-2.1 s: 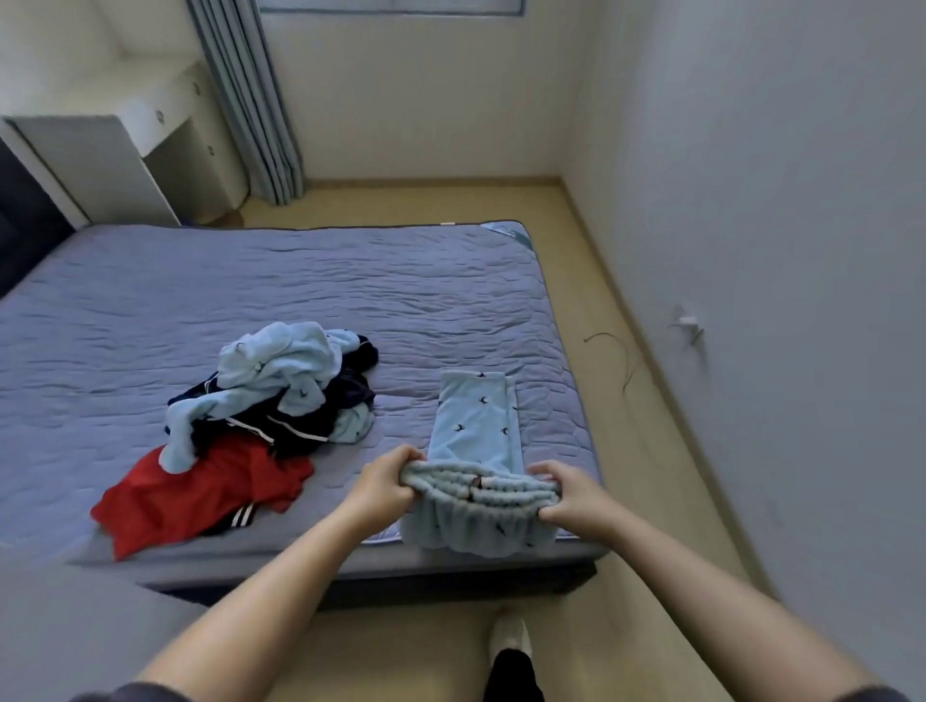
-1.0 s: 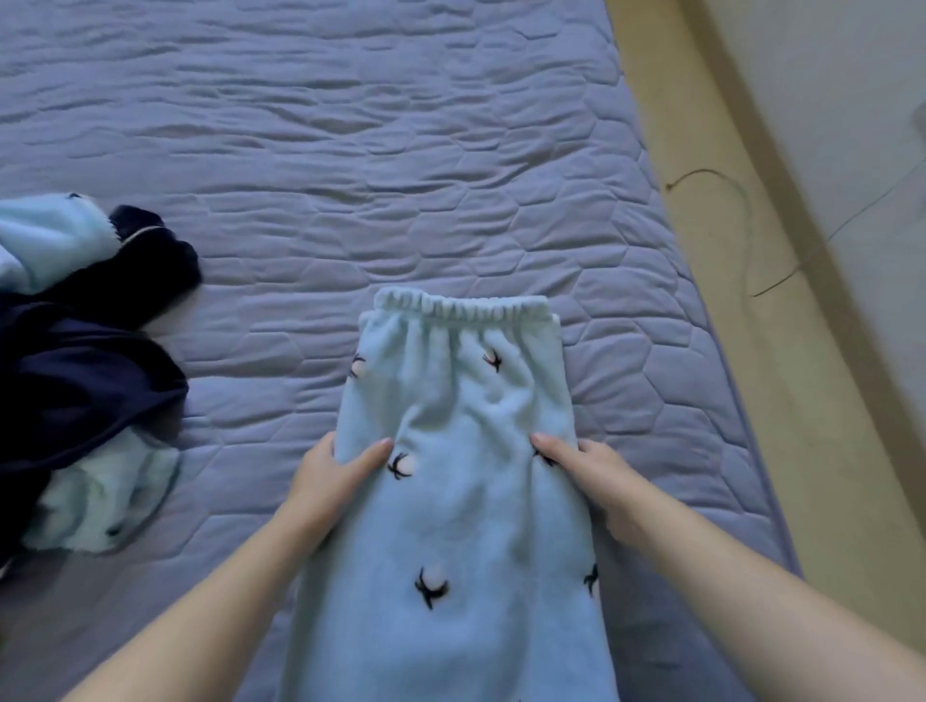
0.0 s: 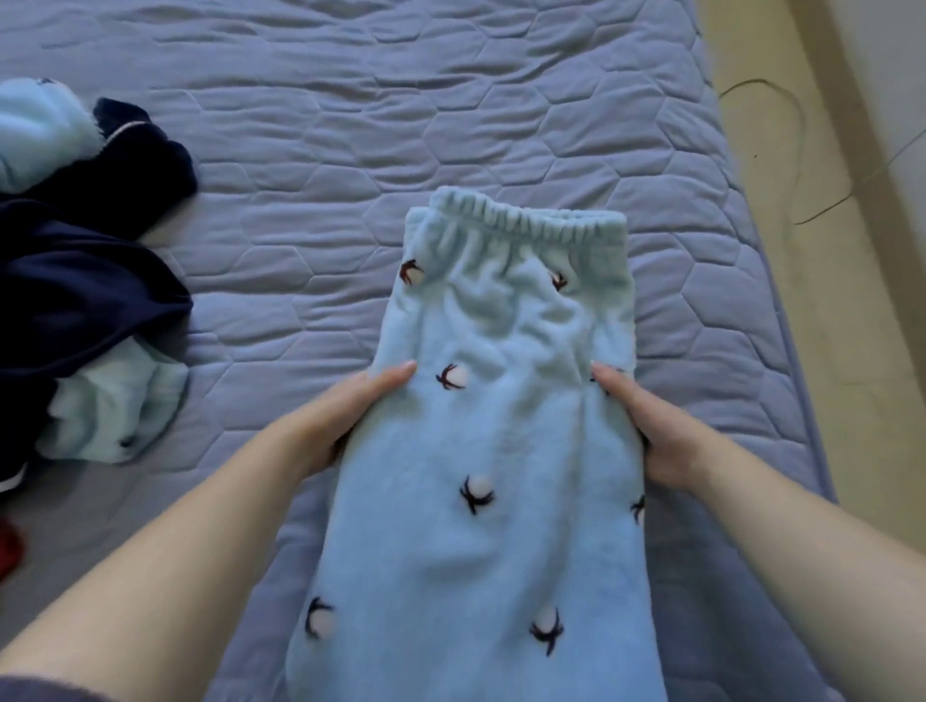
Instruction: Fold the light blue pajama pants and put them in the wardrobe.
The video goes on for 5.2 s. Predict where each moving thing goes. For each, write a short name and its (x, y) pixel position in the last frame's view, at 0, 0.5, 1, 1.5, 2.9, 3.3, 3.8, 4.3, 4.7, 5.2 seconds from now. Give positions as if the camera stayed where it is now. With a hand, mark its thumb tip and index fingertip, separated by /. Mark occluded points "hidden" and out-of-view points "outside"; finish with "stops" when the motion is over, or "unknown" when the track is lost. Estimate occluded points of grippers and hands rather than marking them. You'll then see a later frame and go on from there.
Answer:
light blue pajama pants: (495, 463) (504, 514) (502, 513) outside (513, 412) outside hidden hidden hidden hidden
left hand: (423, 365)/(435, 382) outside/(399, 670) outside/(386, 680) outside (417, 413)/(413, 404) (227, 607)/(324, 591) unknown
right hand: (580, 363)/(552, 378) outside/(587, 676) outside/(641, 674) outside (598, 412)/(600, 406) outside/(671, 668) unknown

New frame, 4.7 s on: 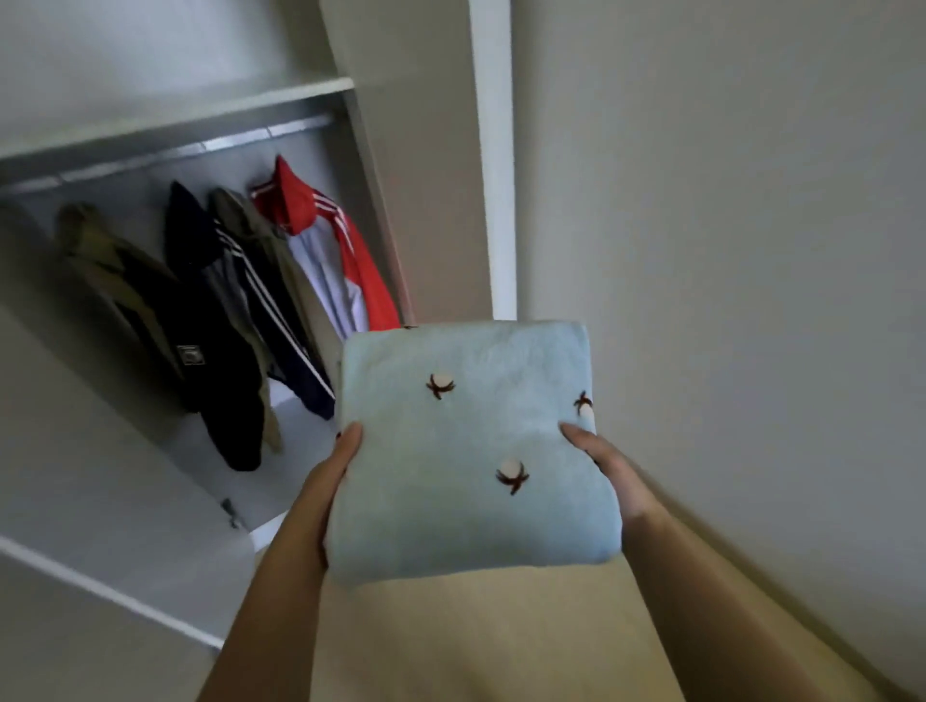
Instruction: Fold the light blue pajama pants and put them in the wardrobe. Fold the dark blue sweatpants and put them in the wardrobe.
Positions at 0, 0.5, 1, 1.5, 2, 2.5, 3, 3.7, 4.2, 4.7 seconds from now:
light blue pajama pants: (470, 449) (221, 250) (7, 3) (19, 62) (1, 56) outside outside outside hidden hidden
left hand: (362, 427)/(387, 434) (157, 280)/(181, 292) outside outside (29, 118)/(1, 65) outside outside (52, 57)/(39, 39) (416, 187)/(426, 186) (837, 440)/(847, 443)
right hand: (556, 432)/(531, 434) (298, 244)/(296, 258) (101, 10)/(79, 17) (95, 52)/(104, 39) (60, 107)/(30, 60) (15, 112)/outside (16, 101)/outside (99, 93)/(72, 63) (456, 210)/(448, 181) (888, 523)/(921, 488)

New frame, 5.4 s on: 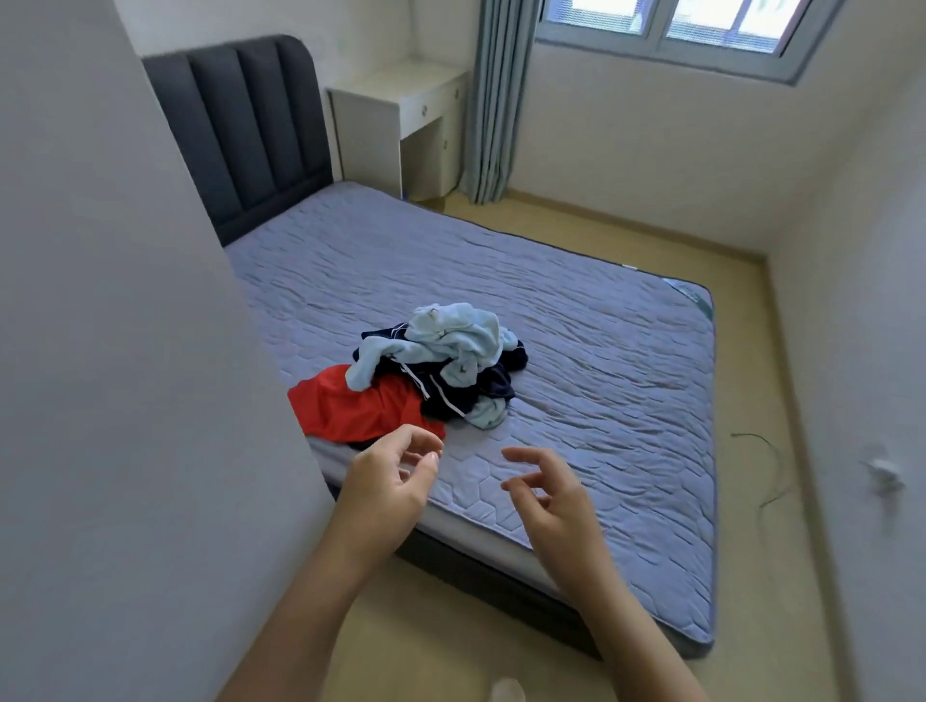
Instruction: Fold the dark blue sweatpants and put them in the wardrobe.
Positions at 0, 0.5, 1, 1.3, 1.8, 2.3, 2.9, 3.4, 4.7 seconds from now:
dark blue sweatpants with white stripes: (460, 394) (460, 394) (460, 394) (460, 394) (452, 363) (507, 313) (622, 319) (625, 252) (662, 174)
light blue pajama top: (449, 342) (449, 342) (449, 330) (442, 299) (436, 309) stops
left hand: (433, 454)/(446, 453) (444, 401)/(452, 395) (446, 356)/(446, 344) (433, 329)/(437, 308) (433, 359)/(436, 359) (510, 290)/(507, 282) (642, 212)/(630, 221) (674, 90)/(678, 77) outside
right hand: (511, 479)/(500, 457) (498, 393)/(488, 384) (476, 372)/(489, 367) (459, 322)/(466, 305) (437, 377)/(449, 354) (520, 302)/(514, 298) (700, 253)/(707, 219) (749, 174)/(735, 124) outside/(897, 0)

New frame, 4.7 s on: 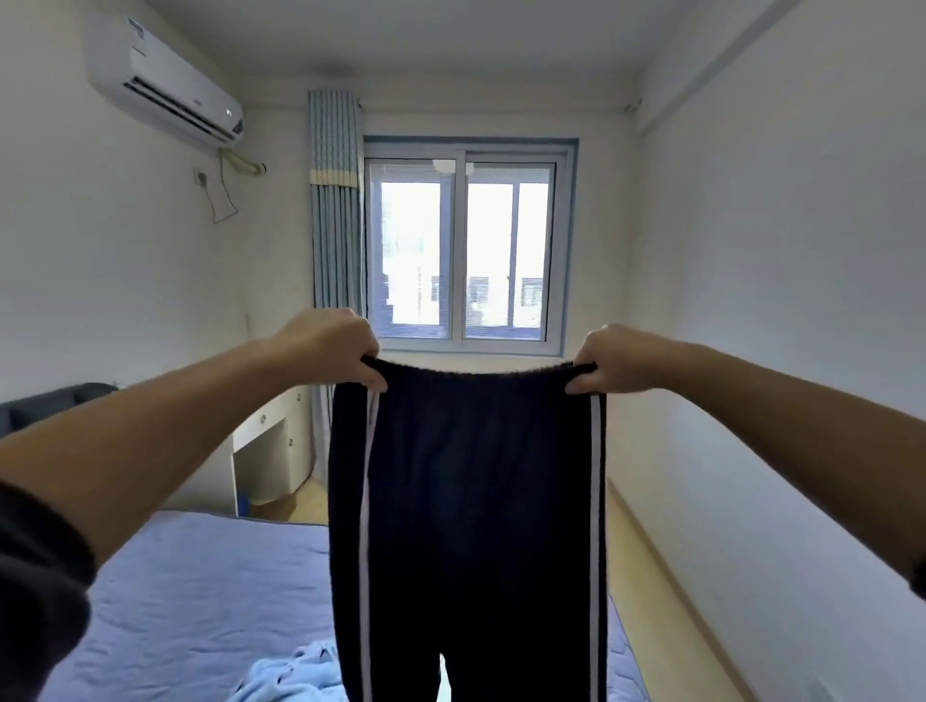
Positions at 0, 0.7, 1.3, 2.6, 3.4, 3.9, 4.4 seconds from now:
dark blue sweatpants with white stripes: (470, 557) (501, 532) (498, 524) (528, 514) (516, 521) (513, 514) (536, 462)
left hand: (391, 377)/(357, 366) (413, 374)/(382, 374) (462, 354)/(462, 360) (474, 398)/(486, 355) (484, 374)/(481, 372) (467, 384)/(454, 386) (486, 343)/(492, 319)
right hand: (564, 383)/(594, 386) (605, 379)/(613, 382) (515, 357)/(515, 356) (574, 365)/(554, 345) (574, 400)/(557, 377) (569, 388)/(559, 385) (571, 342)/(574, 339)

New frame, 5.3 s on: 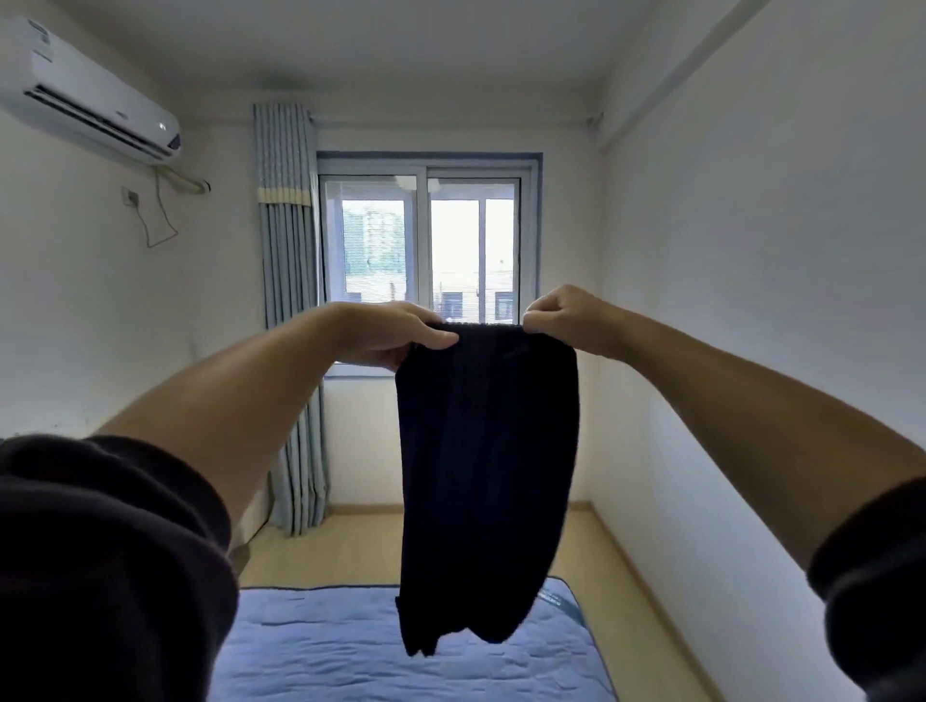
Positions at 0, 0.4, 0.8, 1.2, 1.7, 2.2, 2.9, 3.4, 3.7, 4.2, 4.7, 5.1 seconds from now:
dark blue sweatpants with white stripes: (485, 485) (519, 523) (495, 581) outside outside outside outside outside outside (509, 613) outside outside
left hand: (457, 344)/(457, 355) (448, 298)/(457, 323) (467, 408)/(460, 407) (452, 682)/(450, 670) outside outside outside (468, 507)/(460, 518) (461, 469)/(469, 456) (471, 532)/(482, 519) outside outside
right hand: (521, 324)/(553, 334) (533, 265)/(555, 270) (521, 400)/(544, 414) (524, 698)/(516, 683) outside outside outside (579, 510)/(605, 525) (540, 478)/(544, 467) (587, 556)/(596, 563) outside unknown

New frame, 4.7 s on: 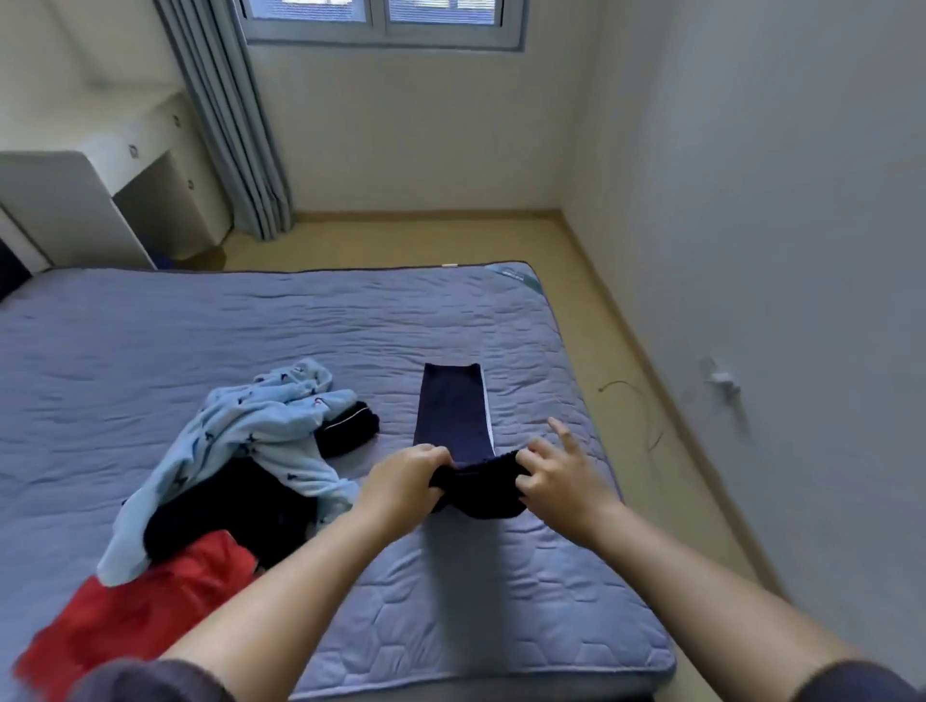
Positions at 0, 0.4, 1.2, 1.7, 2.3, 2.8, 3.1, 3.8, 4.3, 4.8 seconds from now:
dark blue sweatpants with white stripes: (463, 449) (481, 612) (470, 542) (466, 514) (469, 538) (467, 551) (465, 554) (467, 557) (476, 582) (468, 515)
left hand: (434, 489)/(450, 470) outside (441, 483)/(446, 472) (438, 489)/(428, 480) (434, 555)/(420, 556) (439, 612)/(436, 609) (428, 631)/(433, 628) (427, 645)/(425, 649) (432, 658)/(412, 622) (415, 482)/(430, 483)
right hand: (550, 490)/(547, 498) outside (501, 485)/(497, 478) (492, 490)/(504, 469) (506, 546)/(511, 550) (499, 597)/(498, 604) (497, 615)/(492, 613) (506, 626)/(509, 624) (523, 633)/(533, 596) (514, 479)/(499, 488)

